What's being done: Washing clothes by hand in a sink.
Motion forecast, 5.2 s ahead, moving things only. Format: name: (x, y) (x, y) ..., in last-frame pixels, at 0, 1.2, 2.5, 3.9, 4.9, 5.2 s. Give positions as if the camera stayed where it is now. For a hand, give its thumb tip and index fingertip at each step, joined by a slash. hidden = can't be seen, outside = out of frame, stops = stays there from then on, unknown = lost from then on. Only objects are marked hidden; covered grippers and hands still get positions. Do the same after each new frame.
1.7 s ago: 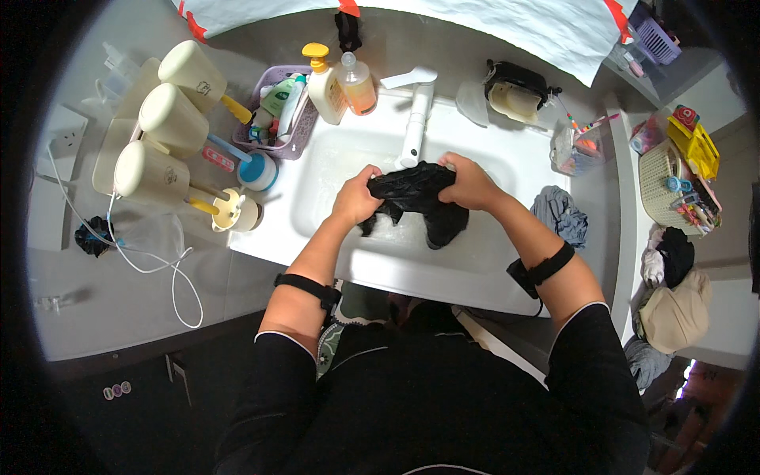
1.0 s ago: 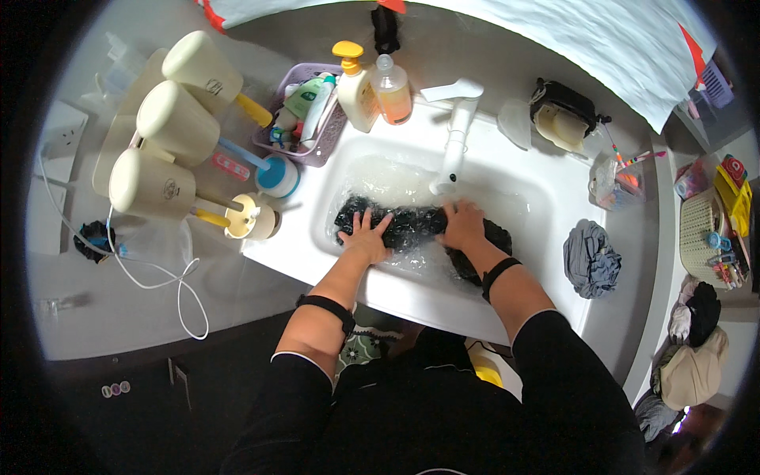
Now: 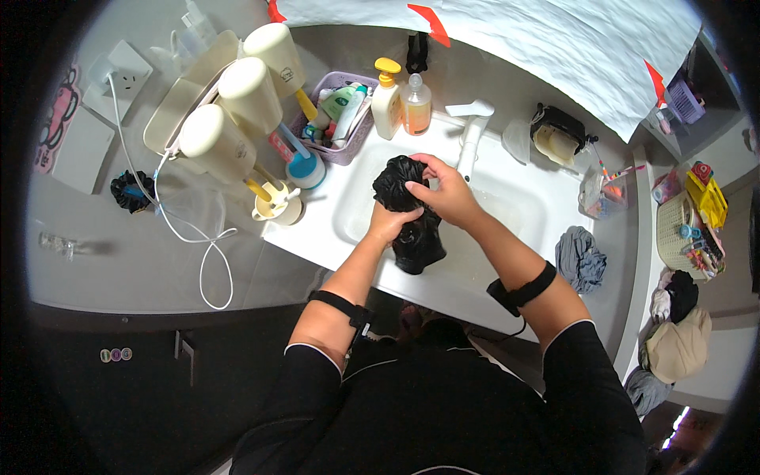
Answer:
large black garment: (407, 208) (423, 234) (402, 211) (401, 189) (401, 208) (433, 222)
left hand: (422, 210)/(411, 181) (438, 209)/(423, 201) (378, 180)/(391, 185) (403, 171)/(395, 160) (395, 182)/(407, 190) (395, 195)/(409, 199)
right hand: (410, 186)/(412, 159) (400, 175)/(408, 173) (421, 196)/(414, 187) (433, 192)/(418, 202) (419, 217)/(427, 202) (451, 217)/(458, 204)

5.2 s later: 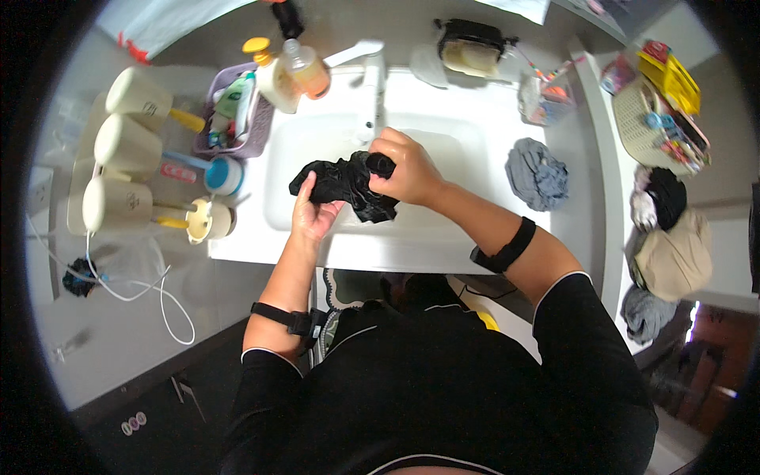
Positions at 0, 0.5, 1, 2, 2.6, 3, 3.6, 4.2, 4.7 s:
large black garment: (353, 184) (538, 170) (556, 193) (520, 175) (520, 175) (528, 181) (543, 183) stops
left hand: (318, 165)/(336, 165) (485, 196)/(474, 172) (473, 212)/(474, 192) (345, 210)/(340, 198) (356, 215)/(351, 203) (399, 197)/(398, 184) (406, 216)/(407, 201) (404, 215)/(405, 207) (403, 215)/(405, 207)
right hand: (377, 172)/(379, 156) (546, 135)/(552, 106) (525, 184)/(535, 142) (404, 187)/(389, 171) (400, 180)/(390, 172) (495, 177)/(498, 178) (477, 181)/(467, 164) (490, 169)/(497, 165) (480, 162)/(485, 156)

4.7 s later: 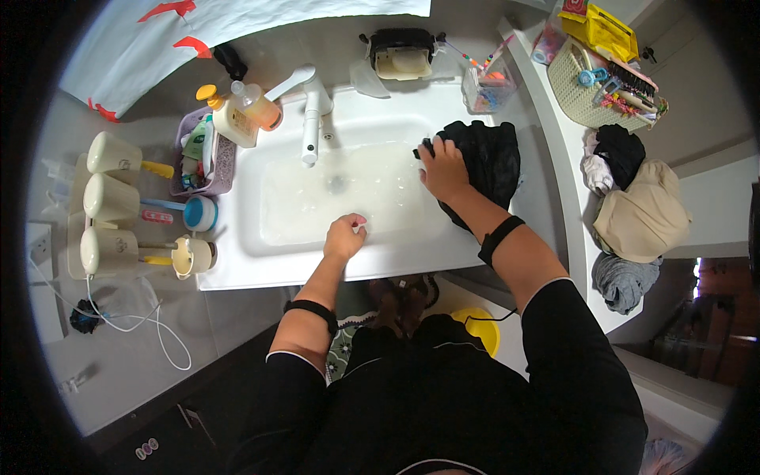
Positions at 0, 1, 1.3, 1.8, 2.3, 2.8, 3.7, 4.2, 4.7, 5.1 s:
grey knit garment: (625, 280) (625, 280) (625, 280) (625, 280) (622, 286) (492, 254) (493, 243) stops
beige and green garment bundle: (641, 214) (641, 214) (641, 214) (641, 214) (641, 214) (641, 214) (647, 209) (646, 221) (523, 197) (449, 165)
left hand: (362, 226)/(362, 218) (344, 213)/(341, 203) (389, 190)/(391, 167) (568, 167)/(572, 130) (592, 214)/(599, 166) (445, 204)/(447, 182) (456, 220)/(464, 201) (483, 222)/(490, 201) (533, 199)/(543, 185) (434, 156)/(464, 153)
right hand: (422, 160)/(427, 153) (428, 169)/(418, 145) (425, 178)/(423, 145) (656, 215)/(682, 193) (622, 299)/(641, 265) (499, 279)/(514, 232) (603, 202)/(677, 191) (637, 225)/(664, 216) (506, 256)/(597, 171) (593, 141)/(650, 133)

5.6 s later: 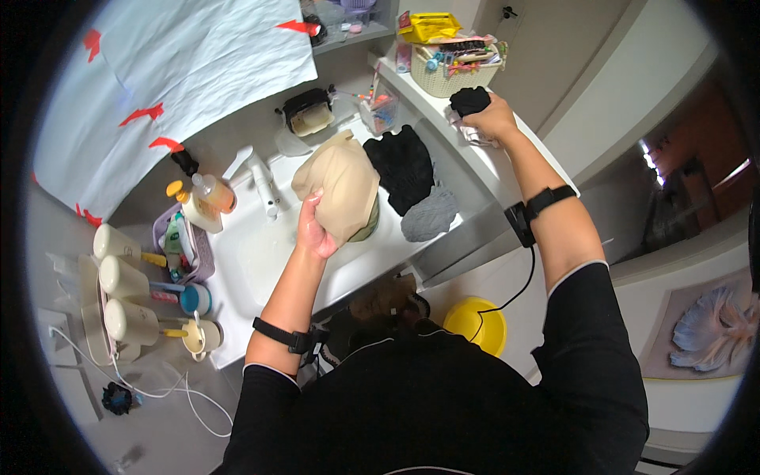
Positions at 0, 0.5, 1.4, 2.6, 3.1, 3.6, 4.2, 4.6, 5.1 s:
beige and green garment bundle: (340, 186) (315, 242) (255, 329) (282, 275) (292, 280) (270, 295) (273, 304) stops
small black and white garments: (471, 112) (341, 232) (258, 297) (291, 253) (284, 261) (276, 270) (276, 278) stops
small pale pink garment: hidden hidden (272, 303) (280, 220) (275, 267) (250, 300) (252, 312) stops
left hand: (318, 188)/(343, 175) (289, 227)/(317, 208) (241, 302)/(244, 286) (266, 278)/(280, 262) (263, 269)/(281, 254) (243, 304)/(254, 281) unknown
right hand: (462, 120)/(474, 101) (320, 191)/(325, 192) (326, 261)/(326, 246) (278, 209)/(269, 203) (277, 271)/(260, 256) (256, 175)/(255, 171) (258, 162)/(253, 165) (309, 245)/(299, 246) (298, 216)/(297, 215)

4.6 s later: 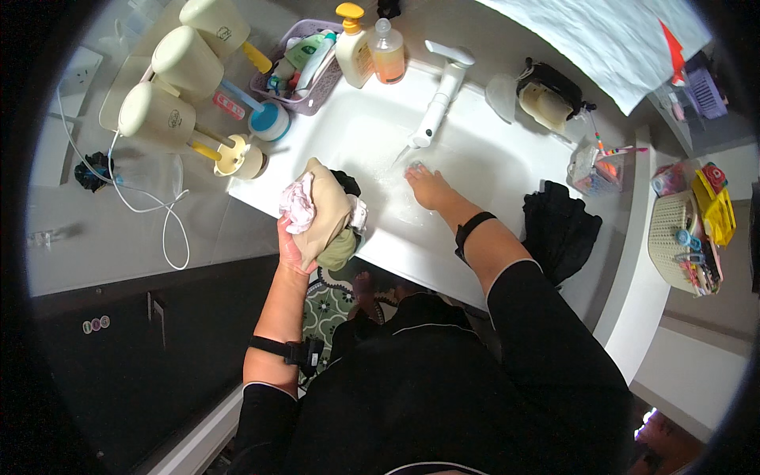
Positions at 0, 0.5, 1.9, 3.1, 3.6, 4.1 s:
beige and green garment bundle: (325, 215) (325, 210) (299, 201) (301, 215) (303, 208) (307, 206)
small black and white garments: (351, 198) (352, 193) (327, 184) (329, 200) (330, 190) (334, 189)
small pale pink garment: (297, 202) (298, 197) (269, 186) (273, 202) (273, 194) (278, 193)
white pull-out faucet spray head: (430, 122) (430, 122) (428, 120) (412, 142) stops
left hand: (286, 208)/(314, 190) (287, 198)/(318, 182) (258, 189)/(293, 172) (265, 204)/(297, 190) (265, 198)/(296, 181) (272, 192)/(300, 177)
right hand: (416, 181)/(408, 171) (436, 153)/(436, 150) (418, 115)/(423, 116) (378, 198)/(374, 199) (438, 192)/(456, 170) (410, 215)/(409, 185)

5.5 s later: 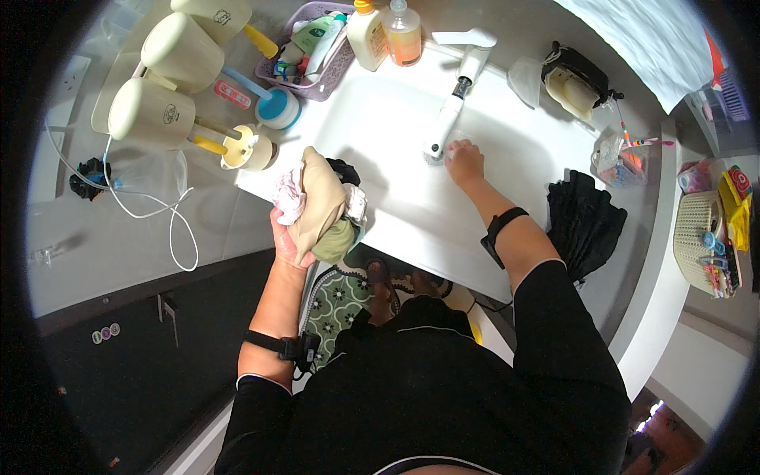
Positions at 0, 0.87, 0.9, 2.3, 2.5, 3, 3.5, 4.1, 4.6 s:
beige and green garment bundle: (322, 205) (314, 195) (314, 196) (283, 207) (283, 205) (284, 204) (305, 202) (311, 203) (320, 195)
small black and white garments: (350, 188) (345, 174) (345, 174) (309, 181) (310, 182) (315, 181) (336, 181) (344, 182) (353, 179)
small pale pink garment: (289, 194) (277, 182) (277, 182) (247, 197) (248, 197) (250, 194) (270, 189) (275, 186) (285, 177)
white pull-out faucet spray head: (443, 128) (443, 128) (443, 128) (372, 151) (375, 128) (464, 127) (521, 136) (532, 166) (512, 222)
left hand: (280, 197)/(311, 177) (269, 184)/(305, 160) (269, 185)/(303, 161) (241, 207)/(273, 181) (239, 206)/(273, 181) (242, 202)/(276, 176) (263, 191)/(296, 168) (266, 190)/(303, 166) (278, 182)/(314, 162)
right hand: (450, 156)/(450, 149) (474, 41)/(469, 30) (477, 42)/(472, 32) (376, 135)/(376, 141) (380, 113)/(384, 114) (455, 121)/(468, 115) (513, 134)/(515, 120) (529, 156)/(537, 150) (500, 201)/(518, 189)

